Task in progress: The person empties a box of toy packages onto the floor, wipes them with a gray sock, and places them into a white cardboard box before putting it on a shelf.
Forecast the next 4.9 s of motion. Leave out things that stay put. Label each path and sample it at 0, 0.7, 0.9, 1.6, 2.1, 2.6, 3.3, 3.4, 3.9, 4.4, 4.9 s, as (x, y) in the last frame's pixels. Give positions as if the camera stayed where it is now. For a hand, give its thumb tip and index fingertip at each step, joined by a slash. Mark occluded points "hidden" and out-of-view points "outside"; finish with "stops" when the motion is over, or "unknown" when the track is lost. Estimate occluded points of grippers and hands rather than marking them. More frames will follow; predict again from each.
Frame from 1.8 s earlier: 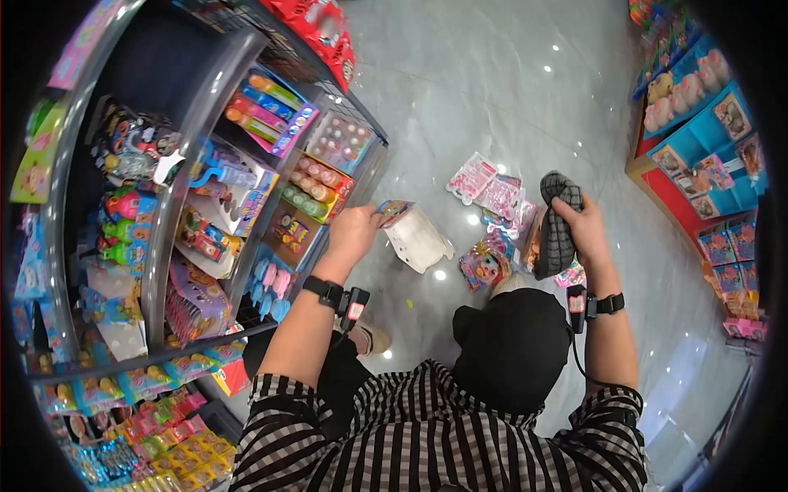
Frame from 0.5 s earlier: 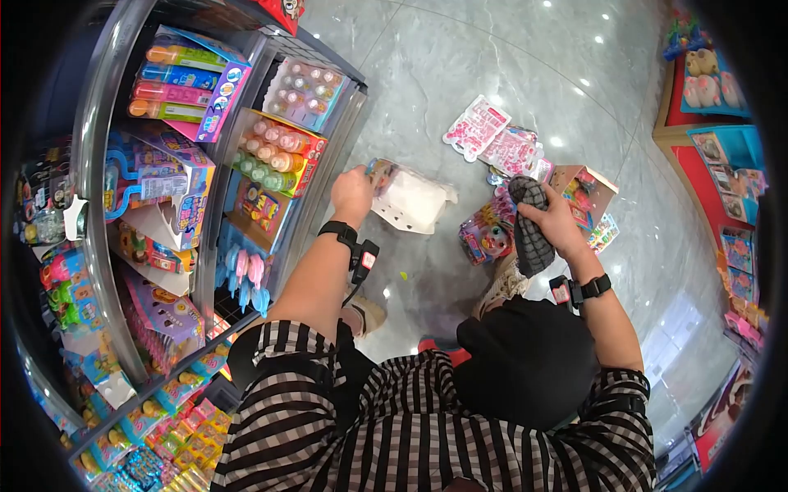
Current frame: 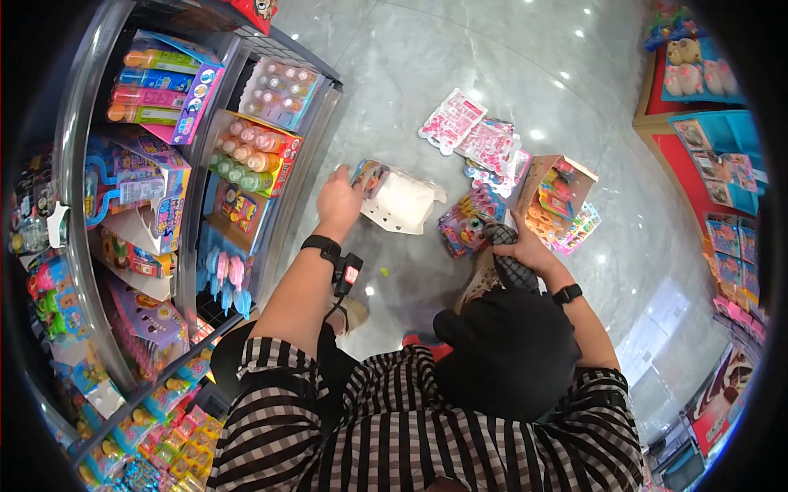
gray checked sock cloth: (510, 256) (500, 256) (493, 245) (507, 255) (511, 259) (536, 260) stops
clear plastic wrapper: hidden hidden hidden (510, 206) (447, 225) (452, 220) (438, 216) (424, 208) hidden hidden hidden
left hand: (358, 185)/(348, 171) (450, 277)/(451, 271) (435, 276)/(435, 270) (484, 219)/(484, 214) (428, 197)/(439, 184) (445, 198)/(445, 196) (432, 254)/(426, 246) (417, 259)/(412, 253) (405, 265)/(402, 260) (419, 277)/(416, 272) (429, 273)/(424, 267)
right hand: (495, 250)/(510, 213) (488, 254)/(507, 209) (499, 267)/(510, 224) (525, 268)/(511, 250) (519, 280)/(518, 243) (516, 225)/(518, 189) (453, 222)/(461, 221) (436, 207)/(445, 200) (443, 215)/(450, 203) (474, 232)/(487, 209) (483, 232)/(490, 210)

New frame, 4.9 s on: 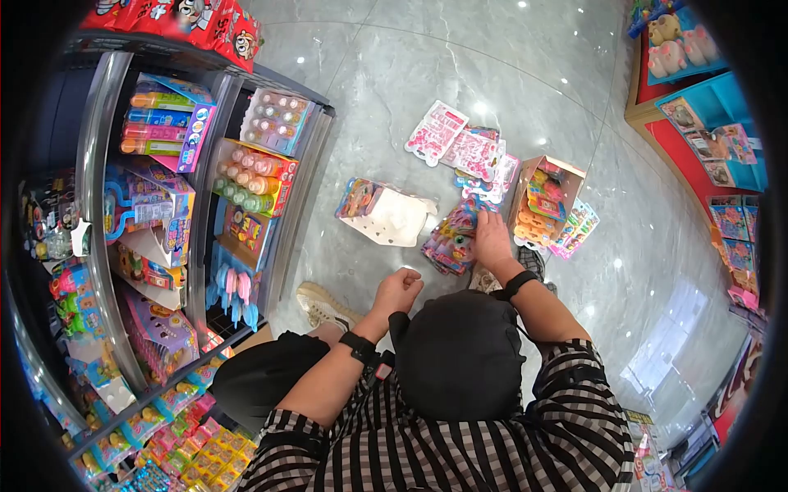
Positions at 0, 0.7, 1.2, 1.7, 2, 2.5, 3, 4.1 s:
gray checked sock cloth: (531, 261) (526, 263) (538, 230) (588, 165) (514, 147) (438, 215) (358, 193) (340, 218)
colorful cartoon-face toy package: (456, 235) (425, 215) (388, 181) (411, 163) (460, 204) (383, 218) (476, 57) (212, 192)
left hand: (420, 282)/(416, 277) (419, 230)/(425, 222) (379, 204)/(392, 185) (398, 213)/(422, 175) (447, 275)/(471, 229) (335, 211)/(380, 130) (276, 172)/(392, 122) (123, 290)/(255, 168)
right hand: (475, 241)/(480, 218) (519, 271)/(528, 245) (548, 256)/(553, 209) (600, 185)/(628, 136) (528, 145)/(543, 92) (440, 225)/(425, 143) (248, 245)/(280, 90) (345, 340)/(239, 235)

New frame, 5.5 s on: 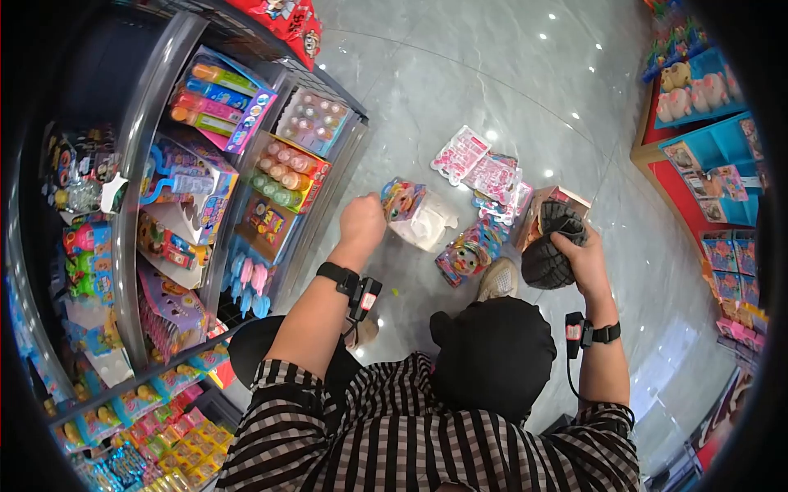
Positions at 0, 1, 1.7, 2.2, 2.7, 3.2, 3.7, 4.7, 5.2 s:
gray checked sock cloth: (550, 248) (524, 256) (517, 273) (496, 279) (510, 279) (585, 188) (527, 210) (602, 196) (553, 275)
colorful cartoon-face toy package: (401, 199) (399, 193) (401, 206) (390, 211) stops
colorful cartoon-face toy package: (469, 253) (469, 253) (469, 253) (469, 253) (469, 253) (475, 189) (480, 188) (514, 208) (508, 177)
left hand: (379, 206)/(372, 209) (384, 199)/(383, 200) (378, 206)/(375, 205) (381, 215)/(370, 200) (433, 253)/(428, 223) (491, 219)/(500, 197) (494, 259)/(515, 211) (503, 270)/(529, 212) (491, 201)/(534, 160)
right hand: (554, 236)/(555, 220) (520, 254)/(527, 235) (517, 272)/(518, 258) (483, 267)/(493, 242) (506, 266)/(513, 249) (619, 146)/(611, 118) (544, 224)/(551, 190) (598, 205)/(591, 169) (523, 299)/(516, 252)

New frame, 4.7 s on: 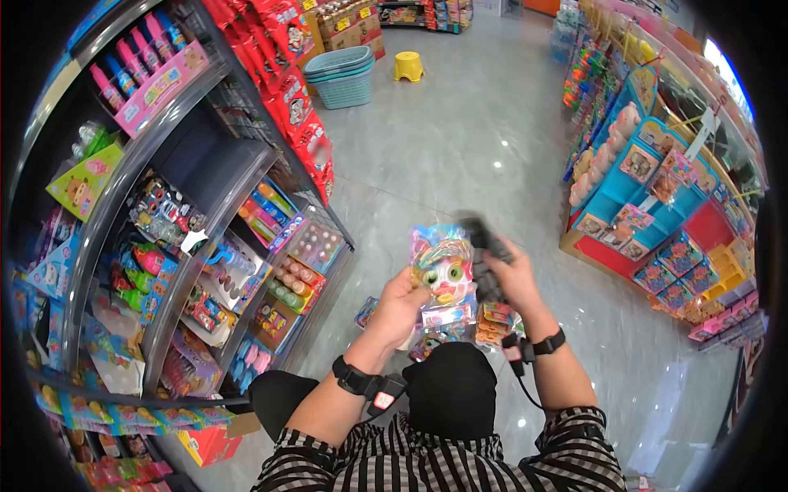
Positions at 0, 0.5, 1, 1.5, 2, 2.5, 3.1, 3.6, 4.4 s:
gray checked sock cloth: (486, 256) (449, 278) (437, 233) (430, 237) (447, 289) (479, 294) (493, 330) (472, 358) (458, 354)
colorful cartoon-face toy package: (443, 276) (435, 256) (413, 251) (411, 256) (402, 259) (377, 305) (379, 313) stops
left hand: (434, 292)/(441, 264) (418, 251)/(440, 242) (399, 242)/(435, 234) (394, 240)/(434, 235) (367, 237)/(376, 229) (362, 301)/(358, 303) (376, 314)/(371, 314) (372, 321)/(366, 319) (404, 348)/(401, 344)
right hand: (484, 260)/(479, 245) (438, 287)/(433, 274) (426, 247)/(429, 230) (415, 262)/(417, 242) (436, 312)/(429, 294) (465, 282)/(465, 275) (479, 315)/(482, 315) (456, 351)/(462, 344) (444, 341)/(461, 335)

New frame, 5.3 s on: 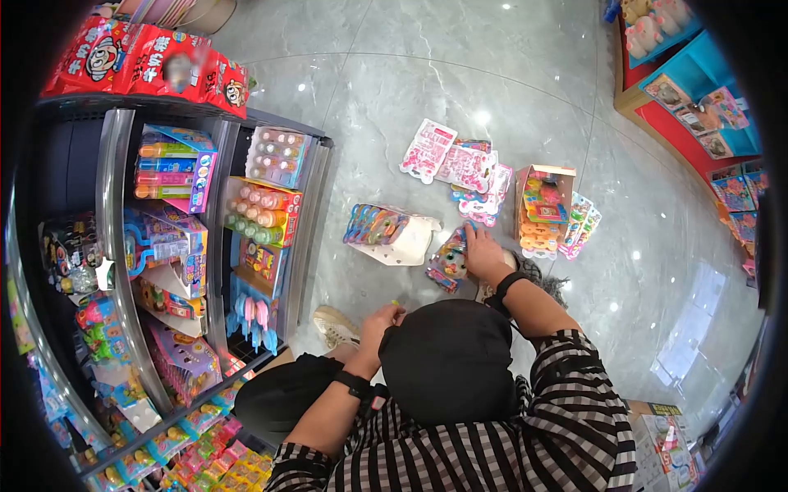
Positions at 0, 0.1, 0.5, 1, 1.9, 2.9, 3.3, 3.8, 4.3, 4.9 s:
white cardboard display box: (395, 237) (395, 237) (395, 237) (395, 237) (395, 237) (394, 236) (391, 234) (354, 221) (347, 243) (349, 246)
colorful cartoon-face toy package: (453, 257) (459, 254) (454, 246) (417, 195) (335, 236) (367, 220) (367, 228) (291, 231) (241, 292) (267, 281)
left hand: (406, 317)/(403, 311) (405, 315)/(402, 310) (410, 240)/(401, 224) (412, 206)/(422, 212) (331, 225)/(321, 226) (375, 232)/(344, 210) (366, 226)/(327, 212) (294, 217)/(260, 196) (271, 243)/(206, 208) (280, 249)/(204, 207)
right hand: (468, 258)/(471, 226) (478, 255)/(480, 226) (486, 233)/(483, 222) (433, 216)/(431, 187) (489, 184)/(493, 196) (425, 218)/(429, 217) (423, 193)/(433, 195) (427, 182)/(440, 139) (419, 236)/(403, 207) (421, 240)/(403, 216)

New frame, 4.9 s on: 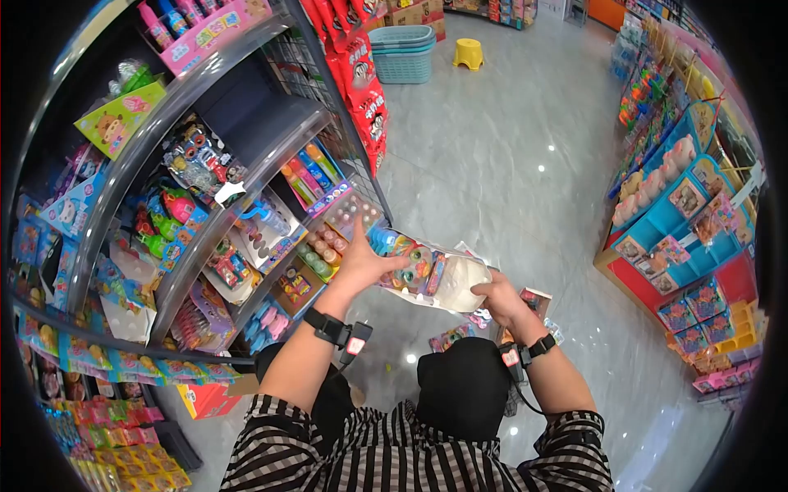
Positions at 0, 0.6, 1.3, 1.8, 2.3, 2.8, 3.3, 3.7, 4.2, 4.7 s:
white cardboard display box: (438, 276) (392, 277) (397, 286) (401, 288) (378, 262) (381, 270) (366, 280) (346, 269) (368, 262) (371, 268)
colorful cartoon-face toy package: (410, 264) (355, 282) (361, 290) (364, 293) (357, 277) (372, 275) hidden hidden hidden hidden
colorful cartoon-face toy package: (452, 337) (452, 337) (452, 337) (450, 347) (469, 257) (466, 236) (376, 285) (367, 278) (367, 274) (387, 278)
left hand: (399, 261)/(355, 213) (351, 282)/(340, 270) (355, 296)/(347, 281) (361, 296)/(350, 280) (358, 279)/(342, 269) (370, 275)/(355, 265) (391, 287)/(382, 283) (385, 278)/(381, 274) (385, 274)/(380, 265) (388, 273)/(386, 266)
right hand: (471, 288)/(463, 276) (472, 308)/(475, 308) (466, 332)/(471, 322) (454, 336)/(458, 328) (484, 275)/(489, 276) (493, 259)/(493, 253) (427, 306)/(421, 298) (407, 288)/(387, 276) (402, 303)/(380, 274) (454, 284)/(455, 262)

